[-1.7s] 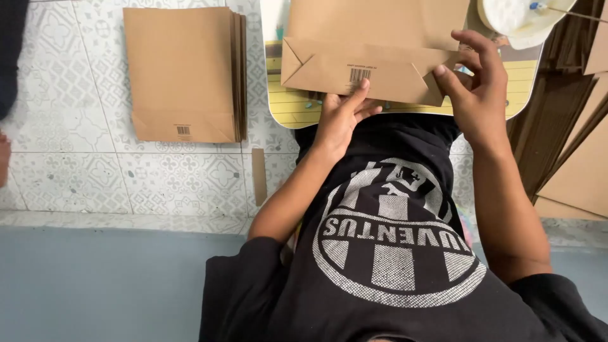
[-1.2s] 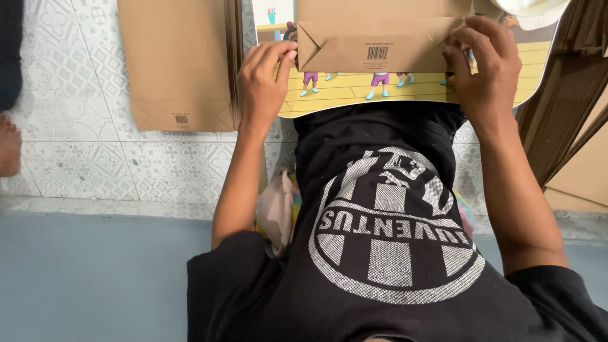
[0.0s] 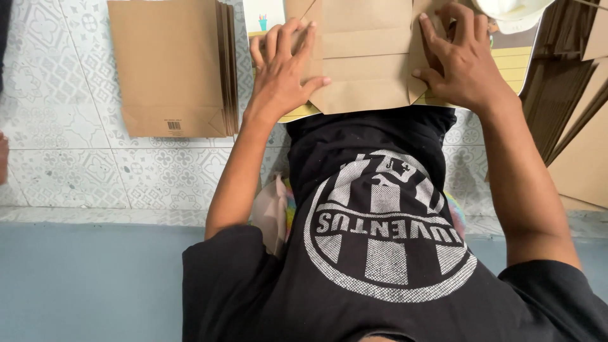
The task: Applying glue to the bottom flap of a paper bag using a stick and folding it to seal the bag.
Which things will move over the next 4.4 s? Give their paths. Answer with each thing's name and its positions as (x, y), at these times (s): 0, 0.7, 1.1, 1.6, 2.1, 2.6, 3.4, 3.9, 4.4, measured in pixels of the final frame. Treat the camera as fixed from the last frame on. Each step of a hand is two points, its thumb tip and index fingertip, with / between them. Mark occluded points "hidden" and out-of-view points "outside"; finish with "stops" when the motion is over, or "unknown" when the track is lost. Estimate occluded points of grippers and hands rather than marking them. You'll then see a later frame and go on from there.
thin glue stick with blue tip: (587, 35) (587, 35) (577, 20) (564, 1) outside outside (478, 28) (427, 18) (439, 41)
left hand: (329, 81)/(311, 26) (410, 84)/(416, 36) (412, 83)/(417, 34) (412, 84)/(418, 35) (409, 91)/(415, 42) stops
right hand: (419, 73)/(422, 20) (478, 43)/(474, 44) outside outside outside outside (509, 39)/(498, 36) (445, 29)/(438, 27) (455, 54)/(450, 51)

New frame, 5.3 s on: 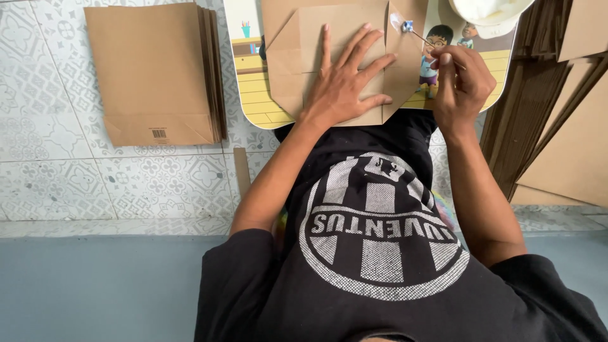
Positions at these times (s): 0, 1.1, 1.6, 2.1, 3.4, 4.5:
thin glue stick with blue tip: (427, 42) (418, 27) (416, 43) (418, 56) (426, 48) (430, 43)
left hand: (393, 99)/(394, 55) (393, 101)/(398, 57) (391, 100)/(397, 55) (392, 100)/(398, 55) (393, 100)/(397, 57) (282, 66)/(273, 42)
right hand: (443, 53)/(435, 52) (433, 40)/(425, 39) (429, 57)/(423, 52) (433, 66)/(427, 65) (443, 59)/(435, 60) (451, 70)/(445, 60)

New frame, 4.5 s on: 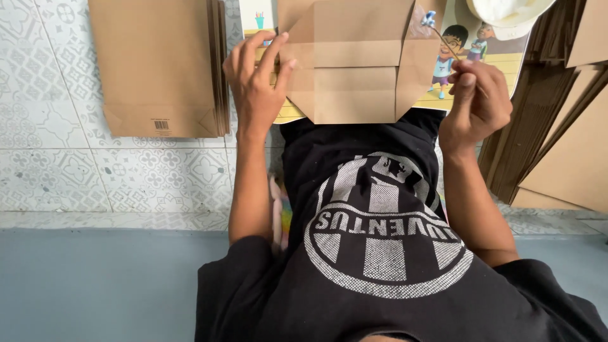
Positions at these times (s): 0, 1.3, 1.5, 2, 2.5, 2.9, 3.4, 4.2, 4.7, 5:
brown paper bag: (358, 48) (360, 42) (362, 42) (364, 38) stops
thin glue stick with blue tip: (447, 45) (315, 49) (321, 40) (326, 37) (332, 18) (312, 40) (332, 34) (332, 44) (315, 41) (338, 39)
left hand: (293, 62)/(286, 36) (306, 62)/(288, 42) stops
right hand: (467, 73)/(461, 62) (326, 60)/(329, 59) (336, 43)/(338, 42) (342, 45)/(338, 43) (353, 16)/(347, 16) (333, 37)/(324, 38) (356, 32)/(348, 34) (354, 49)/(345, 48) (337, 48)/(325, 44) (366, 43)/(350, 41)

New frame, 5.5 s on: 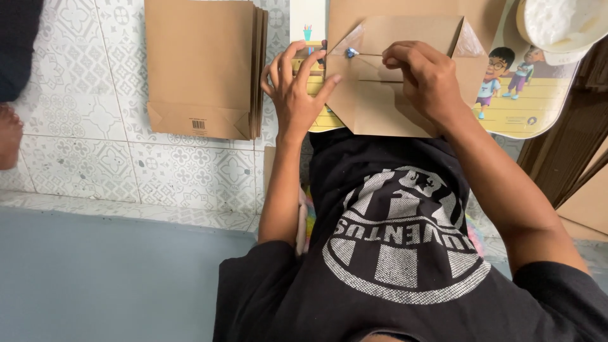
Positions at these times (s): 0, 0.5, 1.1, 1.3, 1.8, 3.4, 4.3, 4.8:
brown paper bag: (407, 57) (407, 57) (408, 56) (409, 59) (414, 68) (409, 65) (401, 71) (398, 74)
thin glue stick with blue tip: (376, 55) (379, 47) (424, 15) hidden hidden hidden hidden hidden
left hand: (343, 76)/(324, 55) (343, 77)/(324, 56) (343, 78)/(325, 57) (345, 80)/(326, 58) (341, 88)/(336, 57) (347, 93)/(340, 75) (340, 88)/(338, 73) (339, 87)/(337, 72)
right hand: (402, 63)/(389, 57) (401, 58)/(390, 52) (460, 20)/(452, 20) (598, 10)/(589, 7) unknown

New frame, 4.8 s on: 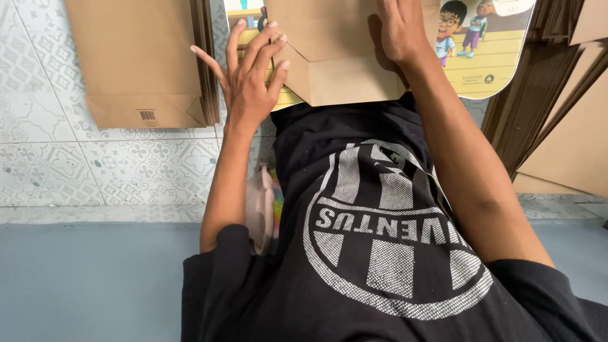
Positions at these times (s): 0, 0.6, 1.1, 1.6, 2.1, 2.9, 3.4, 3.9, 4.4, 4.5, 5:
brown paper bag: (351, 36) (353, 33) (343, 15) (347, 17) (348, 16) (346, 15) (346, 23) (348, 29) (343, 28) (343, 26) (342, 22)
thin glue stick with blue tip: hidden hidden outside hidden hidden hidden (423, 59) (436, 47) (385, 81) (415, 63) (379, 86)
left hand: (288, 58)/(284, 41) (288, 59)/(284, 40) (316, 69)/(295, 37) (319, 75)/(314, 52) (320, 74)/(314, 51) (319, 73)/(313, 50) (331, 77)/(312, 44) stops

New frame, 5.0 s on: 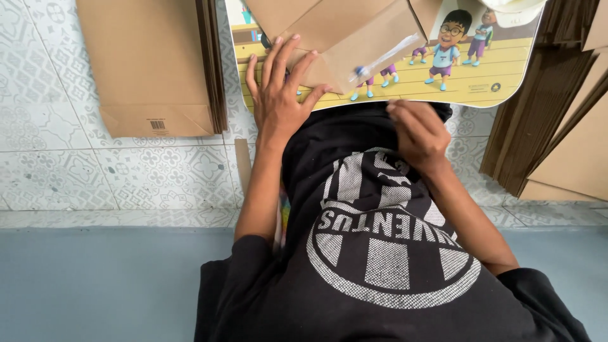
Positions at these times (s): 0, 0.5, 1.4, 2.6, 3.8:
thin glue stick with blue tip: (380, 92) (359, 107) (400, 88) (432, 64) (416, 76)
right hand: (392, 112)/(393, 108) (375, 126)/(371, 122) (410, 110)/(406, 107) (445, 90)/(439, 83) (426, 102)/(425, 98)

